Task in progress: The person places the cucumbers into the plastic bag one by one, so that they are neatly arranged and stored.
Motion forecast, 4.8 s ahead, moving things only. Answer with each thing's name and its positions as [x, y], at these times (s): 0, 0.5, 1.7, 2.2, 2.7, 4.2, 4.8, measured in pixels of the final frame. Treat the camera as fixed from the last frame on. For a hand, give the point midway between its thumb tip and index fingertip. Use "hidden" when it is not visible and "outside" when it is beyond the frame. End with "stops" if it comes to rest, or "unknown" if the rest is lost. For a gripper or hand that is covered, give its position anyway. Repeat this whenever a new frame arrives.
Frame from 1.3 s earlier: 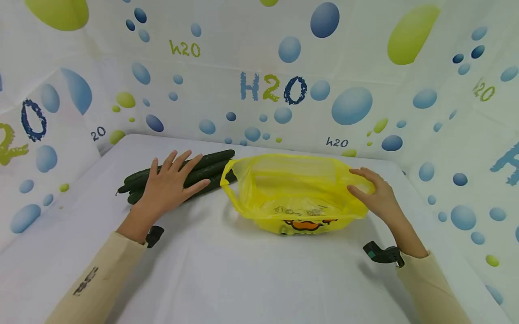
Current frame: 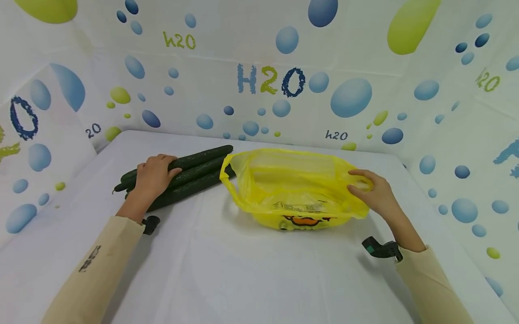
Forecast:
long dark green cucumber: [176, 164] [173, 165] [176, 155] [182, 151] [191, 143] [267, 154] [289, 162]
left hand: [172, 164] [173, 162] [173, 153] [178, 148] [190, 142] [266, 154] [290, 162]

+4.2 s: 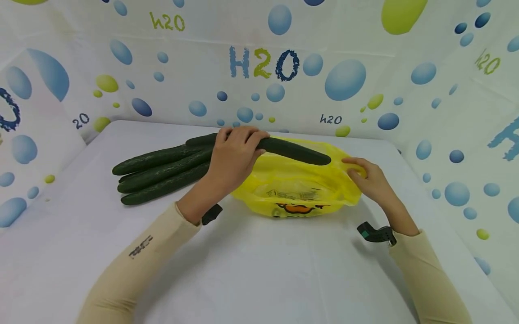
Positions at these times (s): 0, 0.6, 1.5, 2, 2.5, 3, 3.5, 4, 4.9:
long dark green cucumber: [259, 144] [282, 152] [292, 167] [294, 171] [293, 175] [290, 180] [288, 184] stops
left hand: [259, 143] [284, 152] [295, 167] [295, 173] [291, 175] [286, 179] [283, 182] [272, 180] [260, 174]

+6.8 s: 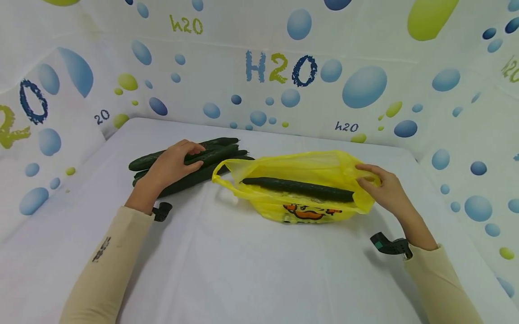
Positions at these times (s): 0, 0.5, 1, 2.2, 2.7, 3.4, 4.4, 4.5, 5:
long dark green cucumber: [189, 163] [189, 163] [188, 162] [190, 154] [192, 153] [200, 148] [229, 154] [234, 157] [250, 166]
left hand: [196, 158] [192, 163] [188, 164] [192, 157] [196, 157] [200, 152] [229, 160] [232, 161] [249, 171]

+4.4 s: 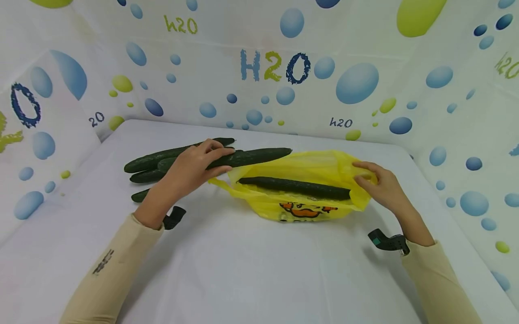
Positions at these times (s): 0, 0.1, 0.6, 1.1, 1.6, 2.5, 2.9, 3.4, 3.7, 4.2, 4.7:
long dark green cucumber: [225, 159] [229, 162] [245, 170] [260, 175] [278, 179] [291, 190] [289, 196] [286, 197] [285, 199] [280, 197] [280, 197]
left hand: [225, 163] [228, 164] [245, 173] [260, 178] [279, 182] [294, 193] [291, 202] [285, 203] [277, 202] [262, 198] [245, 187]

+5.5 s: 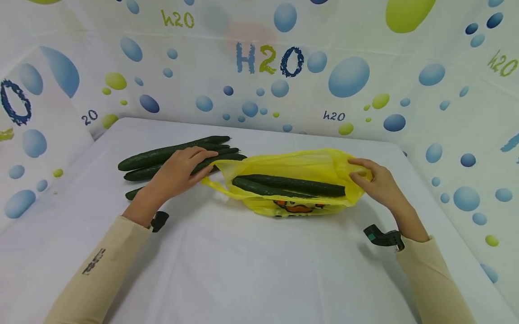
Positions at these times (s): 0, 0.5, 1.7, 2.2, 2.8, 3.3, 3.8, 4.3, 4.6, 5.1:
dark green cucumber with a curved tip: [185, 176] [185, 176] [186, 173] [187, 167] [188, 163] [189, 158] [190, 156] [197, 155] [203, 156] [215, 157]
left hand: [208, 163] [199, 168] [190, 172] [189, 167] [188, 164] [188, 158] [189, 155] [198, 153] [202, 153] [213, 157]

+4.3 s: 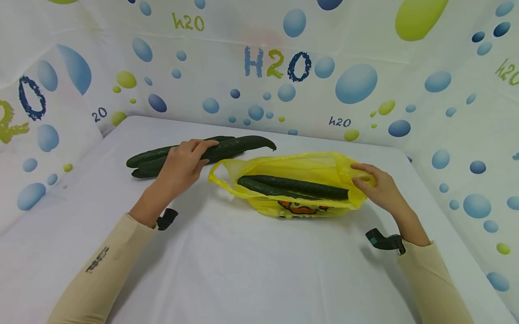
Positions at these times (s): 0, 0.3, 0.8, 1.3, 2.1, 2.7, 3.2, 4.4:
dark green cucumber with a curved tip: [207, 152] [213, 152] [223, 153] [245, 160] [271, 175] [288, 181] [295, 185] [291, 183]
left hand: [206, 152] [210, 152] [221, 157] [241, 163] [268, 176] [286, 182] [295, 184] [283, 182]

